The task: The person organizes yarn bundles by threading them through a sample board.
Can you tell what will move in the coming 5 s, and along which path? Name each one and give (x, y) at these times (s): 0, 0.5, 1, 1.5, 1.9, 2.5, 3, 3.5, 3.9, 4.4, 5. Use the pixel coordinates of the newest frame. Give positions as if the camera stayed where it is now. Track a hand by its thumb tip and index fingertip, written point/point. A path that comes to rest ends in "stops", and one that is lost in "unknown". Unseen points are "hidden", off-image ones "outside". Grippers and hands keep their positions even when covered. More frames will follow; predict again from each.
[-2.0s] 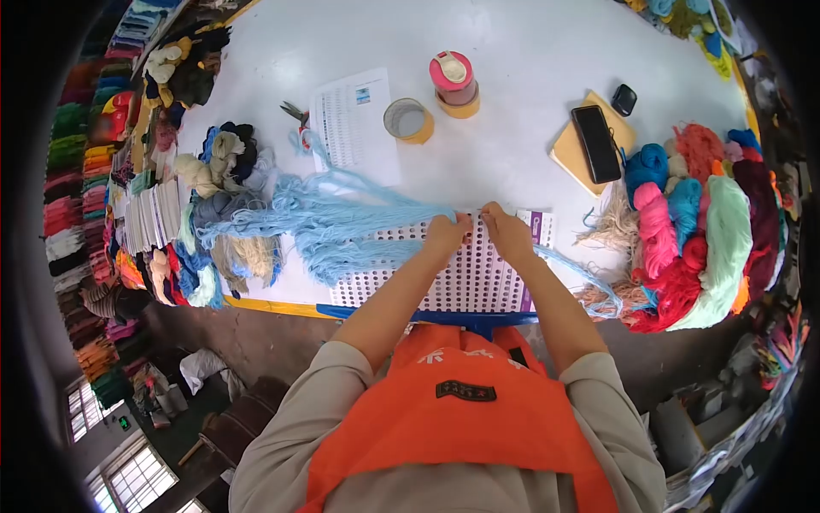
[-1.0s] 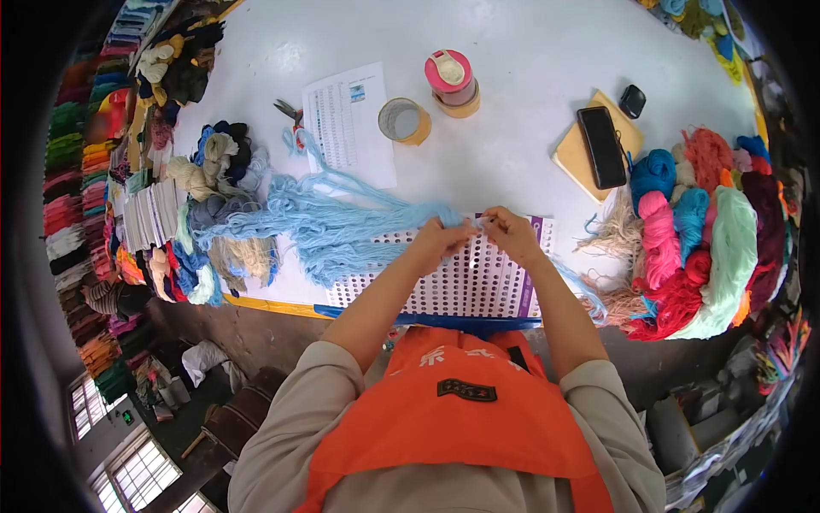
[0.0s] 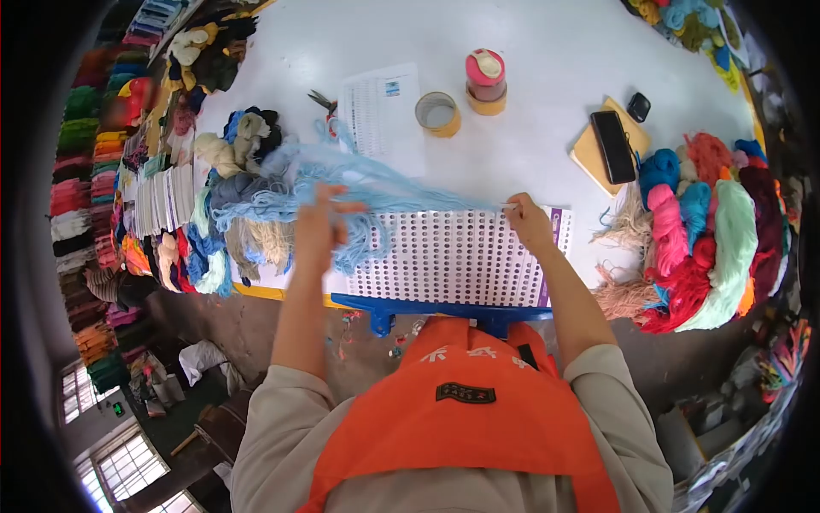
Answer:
light blue yarn bundle: (348, 215) (329, 324) (300, 373) (284, 386) (295, 381) (302, 384) (320, 346) (313, 248) (419, 220) (436, 207) (441, 207)
left hand: (324, 184)/(344, 194) (357, 332)/(409, 302) (326, 397)/(367, 377) (285, 399)/(341, 385) (325, 401)/(360, 380) (305, 394)/(361, 386) (281, 307)/(295, 313) (227, 226)/(233, 224) (504, 206)/(502, 204) (514, 209)/(517, 210) (517, 215)/(521, 217)
right hand: (509, 211)/(512, 207) (390, 340)/(390, 324) (353, 394)/(355, 388) (352, 415)/(351, 411) (345, 407)/(347, 402) (369, 410)/(367, 398) (532, 369)/(524, 365) (736, 304)/(736, 297) (527, 207)/(528, 207) stops

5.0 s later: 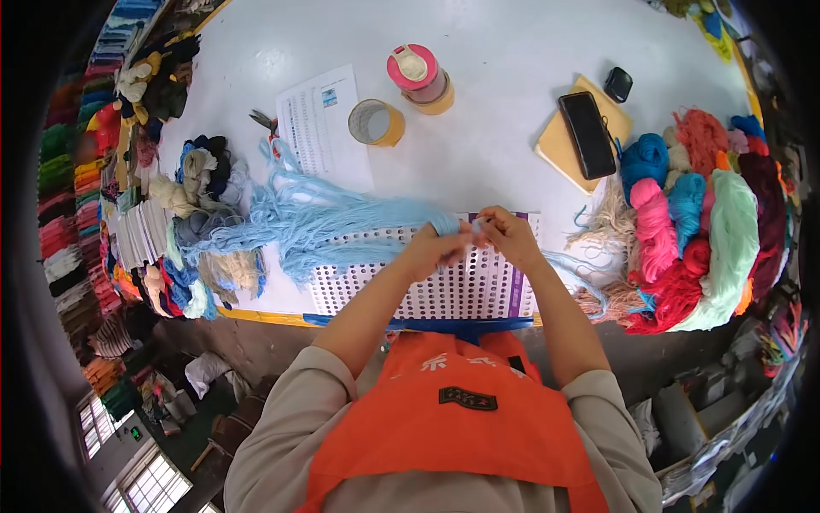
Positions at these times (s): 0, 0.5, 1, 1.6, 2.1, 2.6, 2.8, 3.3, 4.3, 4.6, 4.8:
light blue yarn bundle: (384, 233) (340, 236) (265, 288) (248, 417) (241, 446) (244, 445) (245, 445) (247, 441) (311, 278) (370, 242) (375, 233)
left hand: (469, 235)/(475, 235) (376, 218)/(377, 231) (283, 282)/(316, 277) (256, 435)/(298, 421) (227, 473)/(278, 457) (252, 468)/(284, 459) (259, 468)/(283, 467) (257, 466)/(285, 450) (340, 245)/(354, 241) (476, 227)/(477, 220) (481, 224)/(482, 217)
right hand: (485, 227)/(482, 219) (484, 220)/(484, 222) (458, 238)/(472, 215) (293, 440)/(292, 435) (281, 464)/(282, 454) (287, 473)/(283, 465) (291, 472)/(287, 462) (282, 465)/(283, 456) (606, 252)/(609, 243) (496, 220)/(499, 219) (496, 222)/(498, 219)

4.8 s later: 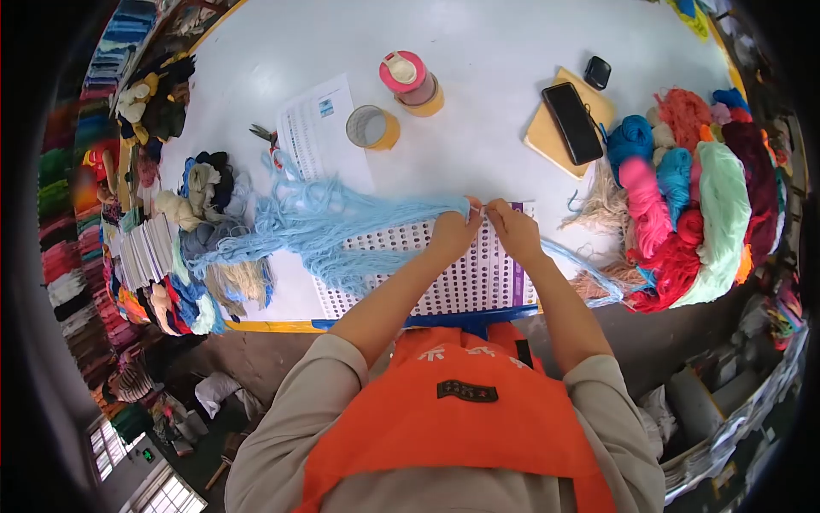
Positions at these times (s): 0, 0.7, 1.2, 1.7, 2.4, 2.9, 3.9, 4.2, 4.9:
light blue yarn bundle: (378, 231) (387, 224) (386, 227) (397, 244) (392, 236) (320, 230) (273, 418) (271, 431) (280, 437)
left hand: (478, 214)/(479, 208) (468, 206)/(471, 214) (474, 215)/(475, 224) (480, 239)/(484, 231) (464, 224)/(459, 226) (262, 205)/(270, 207) (297, 444)/(321, 421) (288, 450)/(312, 432) (287, 456)/(323, 444)
right hand: (492, 212)/(494, 209) (497, 211)/(493, 209) (492, 215)/(491, 209) (487, 223)/(491, 205) (492, 218)/(491, 210) (495, 210)/(494, 213) (318, 434)/(319, 427) (315, 450)/(315, 446) (322, 453)/(320, 442)

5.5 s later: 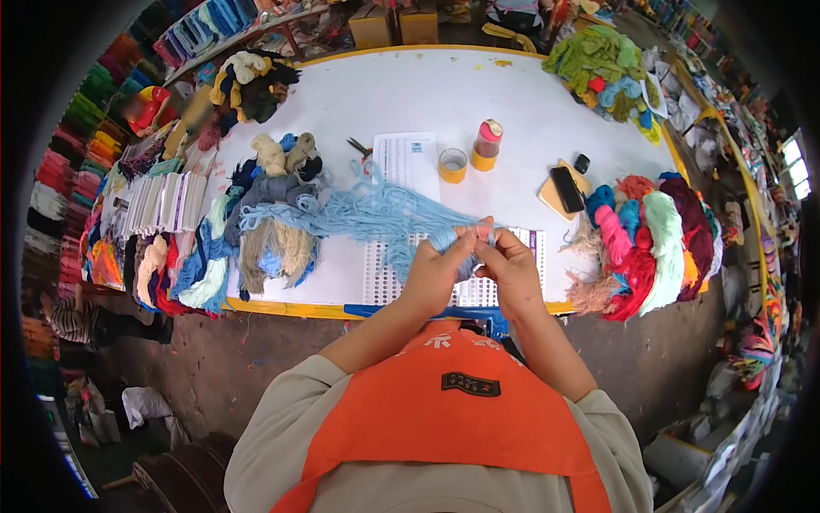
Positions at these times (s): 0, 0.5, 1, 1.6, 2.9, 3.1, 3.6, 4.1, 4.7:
light blue yarn bundle: (429, 242) (425, 247) (420, 212) (468, 224) (469, 218) (469, 219) (475, 232) (430, 192) (472, 201)
left hand: (467, 232)/(486, 232) (340, 208)/(346, 209) (456, 207)/(458, 210) (521, 228)/(518, 228) (513, 219)/(513, 226) (520, 222)/(517, 230) (523, 234)/(522, 234) (402, 161)/(405, 169) (509, 193)/(519, 195)
right hand: (480, 243)/(474, 239) (650, 255)/(644, 257) (580, 237)/(577, 236) (533, 227)/(532, 230) (533, 225)/(528, 228) (533, 225)/(528, 227) (530, 229)/(528, 227) (529, 225)/(529, 230) (509, 207)/(507, 205)

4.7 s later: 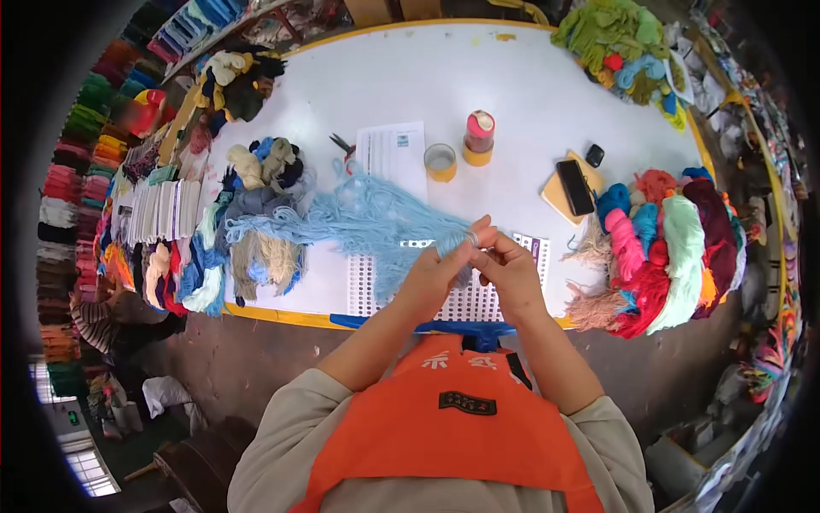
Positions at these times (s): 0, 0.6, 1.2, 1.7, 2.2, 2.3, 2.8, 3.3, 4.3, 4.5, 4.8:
light blue yarn bundle: (423, 246) (391, 271) (389, 273) (397, 273) (407, 272) (414, 266) (401, 258) (387, 241) (467, 226) stops
left hand: (466, 240)/(488, 234) (409, 268)/(454, 263) (391, 271)/(441, 264) (426, 290)/(452, 272) (427, 274)/(456, 271) (439, 279)/(458, 277) (316, 221)/(320, 221) (378, 207)/(385, 206) (525, 235)/(526, 240) (525, 230)/(523, 235) (530, 233)/(531, 238)
right hand: (471, 252)/(471, 248) (437, 286)/(437, 285) (447, 284)/(441, 287) (455, 284)/(446, 284) (455, 291)/(452, 289) (461, 288)/(455, 284) (641, 279)/(636, 275) (649, 271)/(646, 265) (540, 238)/(539, 239) stops

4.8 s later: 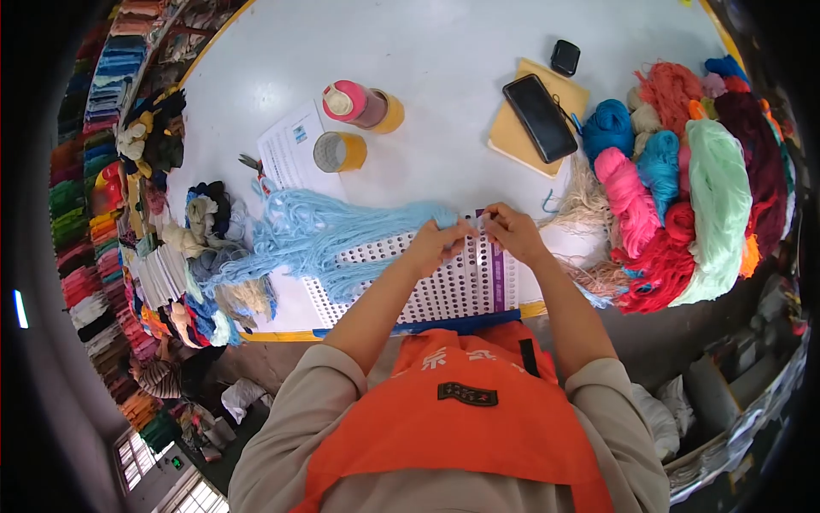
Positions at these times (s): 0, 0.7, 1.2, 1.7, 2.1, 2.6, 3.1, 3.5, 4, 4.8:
light blue yarn bundle: (378, 237) (315, 249) (304, 340) (281, 382) (281, 379) (236, 256) (212, 96) (231, 93) stops
red-handled scissors: (258, 167) (258, 167) (258, 167) (258, 167) (258, 167) (258, 167) (258, 167) (260, 171) (204, 179) (341, 317)
left hand: (467, 226)/(473, 230) (271, 215)/(274, 220) (295, 386)/(340, 396) (251, 442)/(231, 432) (278, 419)/(282, 410) (137, 266)/(146, 271) (193, 158)/(191, 155) (247, 173)/(245, 163) (196, 184)/(194, 184) (295, 331)/(296, 316)
right hand: (488, 223)/(487, 217) (489, 217)/(489, 221) (337, 347)/(306, 318) (263, 393)/(259, 391) (270, 399)/(267, 396) (302, 313)/(302, 296) (372, 347)/(380, 337) (370, 361)/(379, 352) (354, 353)/(360, 342) (355, 326)/(339, 307)

